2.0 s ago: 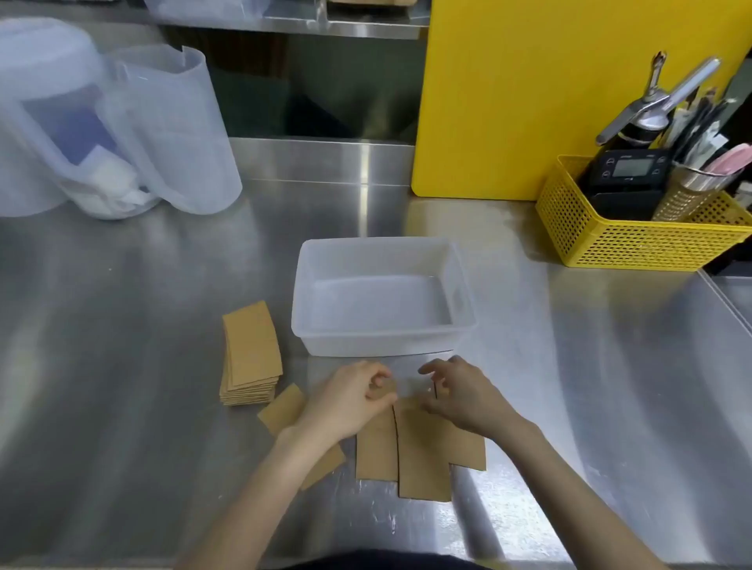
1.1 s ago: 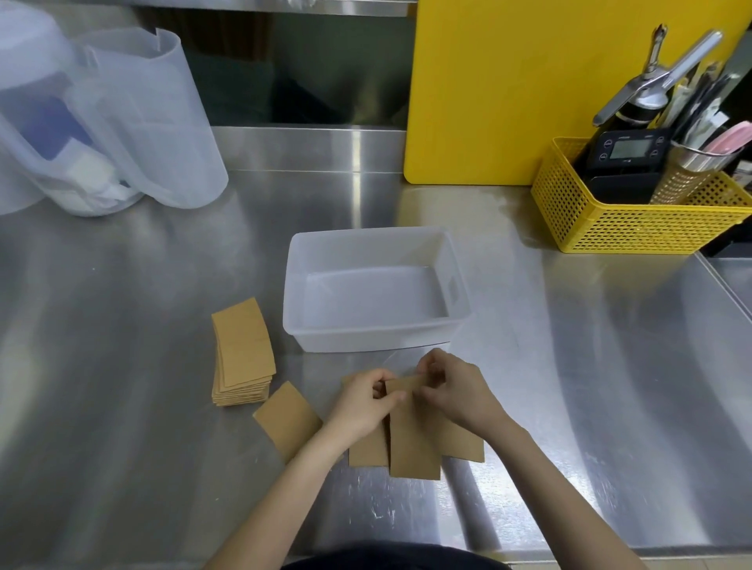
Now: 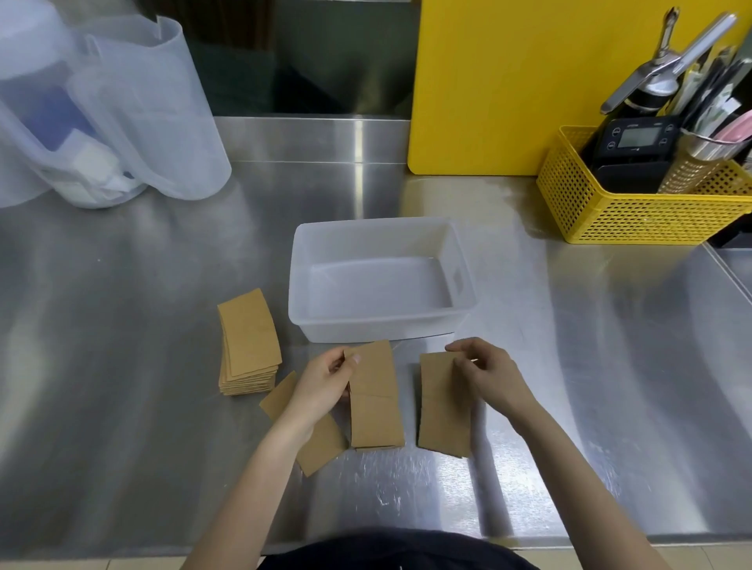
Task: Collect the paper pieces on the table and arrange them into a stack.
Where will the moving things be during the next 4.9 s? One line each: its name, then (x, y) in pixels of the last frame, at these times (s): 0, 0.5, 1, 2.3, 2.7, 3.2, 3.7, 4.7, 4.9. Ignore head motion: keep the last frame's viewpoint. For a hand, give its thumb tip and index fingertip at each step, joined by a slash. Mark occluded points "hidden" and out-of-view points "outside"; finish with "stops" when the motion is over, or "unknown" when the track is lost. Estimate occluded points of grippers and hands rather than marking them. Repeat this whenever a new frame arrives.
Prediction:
brown paper sleeve: (375, 395) (364, 405) (354, 402) (321, 406) (311, 420) (282, 425) (219, 438) (294, 417) (323, 414)
brown paper sleeve: (445, 403) (396, 396) hidden hidden hidden hidden hidden hidden hidden
brown paper sleeve: (377, 427) (377, 427) (377, 427) (369, 403) (316, 435) hidden hidden hidden hidden
brown paper sleeve: (305, 428) (305, 428) (305, 428) (305, 428) (305, 428) (305, 428) (284, 441) (322, 429) (330, 426)
left hand: (359, 352)/(369, 357) (374, 358)/(380, 353) (339, 365)/(351, 363) (303, 370)/(317, 375) (308, 372)/(325, 363) (263, 396)/(270, 376) (192, 418)/(198, 397) (277, 386)/(290, 371) (312, 375)/(325, 362)
right hand: (460, 358)/(445, 346) (406, 344)/(400, 336) (395, 343)/(381, 337) (391, 345)/(382, 329) (349, 362)/(351, 346) (325, 368)/(321, 361) (285, 426)/(285, 367) (343, 357)/(338, 350) (350, 356)/(353, 350)

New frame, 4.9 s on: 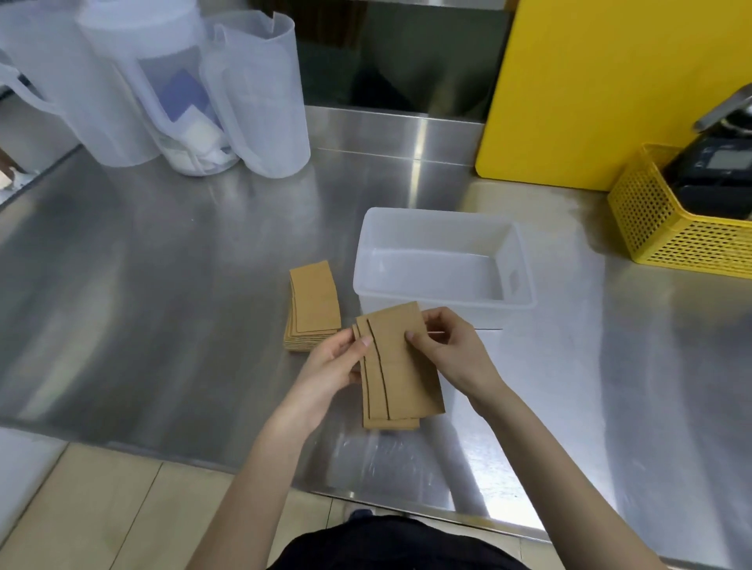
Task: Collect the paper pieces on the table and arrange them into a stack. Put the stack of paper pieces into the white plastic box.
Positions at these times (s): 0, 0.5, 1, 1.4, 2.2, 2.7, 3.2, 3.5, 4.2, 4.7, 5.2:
brown paper sleeve: (381, 370) (425, 383) (425, 360) (422, 370) (428, 368) (428, 368) (381, 332) (337, 309) (320, 291) (315, 295) hidden
stack of brown paper sleeves: (313, 304) (313, 304) (313, 304) (313, 304) (313, 304) (313, 304) (313, 304) (313, 304) (313, 304) (313, 304) (307, 284)
left hand: (372, 337)/(385, 328) (407, 350)/(405, 337) (397, 353)/(398, 342) (397, 377)/(385, 344) (392, 366)/(388, 330) (392, 362)/(388, 357) (347, 308)/(344, 297) (308, 277)/(307, 270) (308, 254)/(312, 249) (305, 262)/(294, 251) (304, 290)/(287, 288)
right hand: (409, 326)/(412, 322) (425, 339)/(426, 330) (461, 370)/(466, 372) (461, 382)/(452, 353) (470, 382)/(460, 351) (468, 374)/(460, 353) (417, 342)/(411, 326) (368, 317)/(362, 319) (336, 306)/(341, 312) (326, 308)/(337, 310) (323, 296)/(329, 306)

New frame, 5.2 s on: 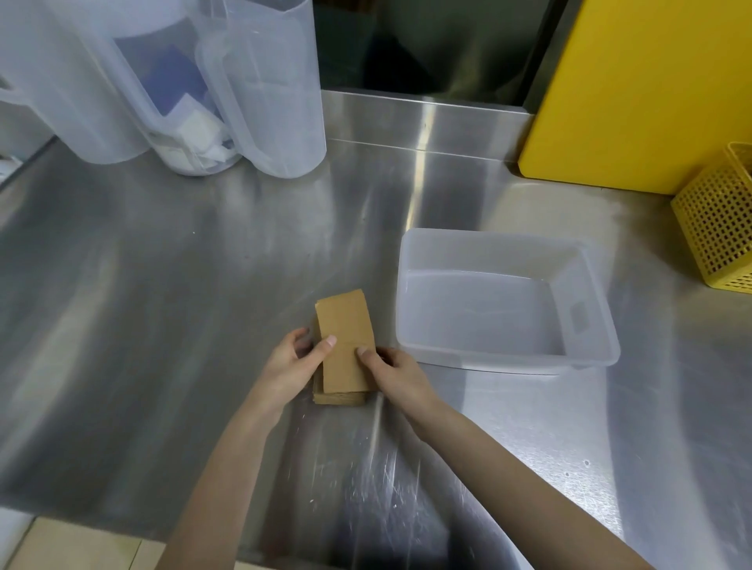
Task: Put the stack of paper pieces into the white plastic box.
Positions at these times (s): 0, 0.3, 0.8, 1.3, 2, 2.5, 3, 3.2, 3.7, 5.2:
stack of brown paper sleeves: (344, 346) (346, 356) (352, 388) (353, 447) (450, 469) (510, 494) (519, 450) (512, 442) (514, 435) (516, 434)
left hand: (334, 337)/(311, 326) (338, 353)/(335, 345) (347, 379)/(333, 354) (344, 416)/(336, 395) (423, 442)/(412, 415) (462, 463)/(434, 408) (459, 447)/(436, 378) (461, 450)/(426, 369) (480, 449)/(436, 362) (464, 443)/(448, 367)
right hand: (357, 344)/(360, 348) (359, 357)/(358, 361) (366, 388)/(356, 386) (367, 428)/(356, 417) (456, 479)/(438, 427) (516, 489)/(496, 428) (528, 469)/(513, 390) (516, 464)/(520, 381) (519, 437)/(540, 375) (519, 453)/(534, 388)

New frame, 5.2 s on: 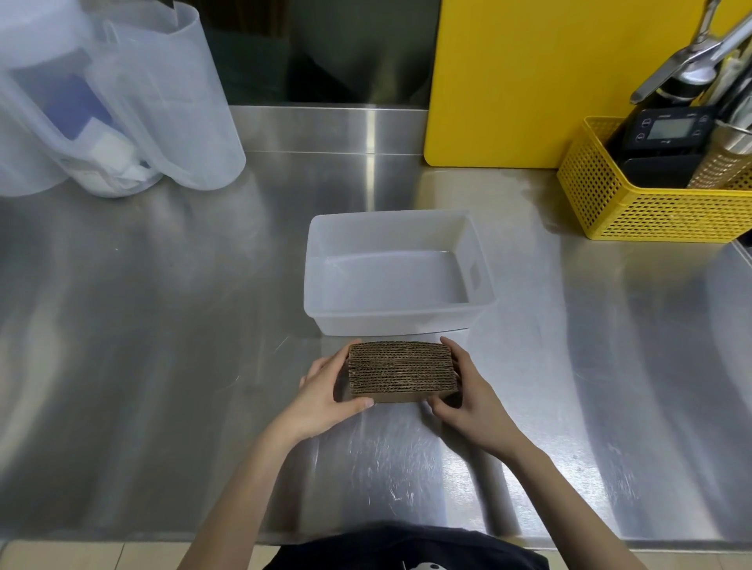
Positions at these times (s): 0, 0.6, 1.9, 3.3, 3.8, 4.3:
stack of brown paper sleeves: (402, 370) (398, 373) (365, 248) (365, 273) (364, 274) (335, 280)
left hand: (375, 396)/(360, 334) (371, 389)/(365, 338) (356, 222)/(344, 236) (315, 202)/(320, 207) (314, 241)/(313, 226) (310, 244)/(313, 226)
right hand: (428, 398)/(434, 339) (428, 395)/(426, 345) (375, 262)/(385, 279) (375, 261)/(394, 294) (365, 260)/(369, 274) (337, 270)/(353, 280)

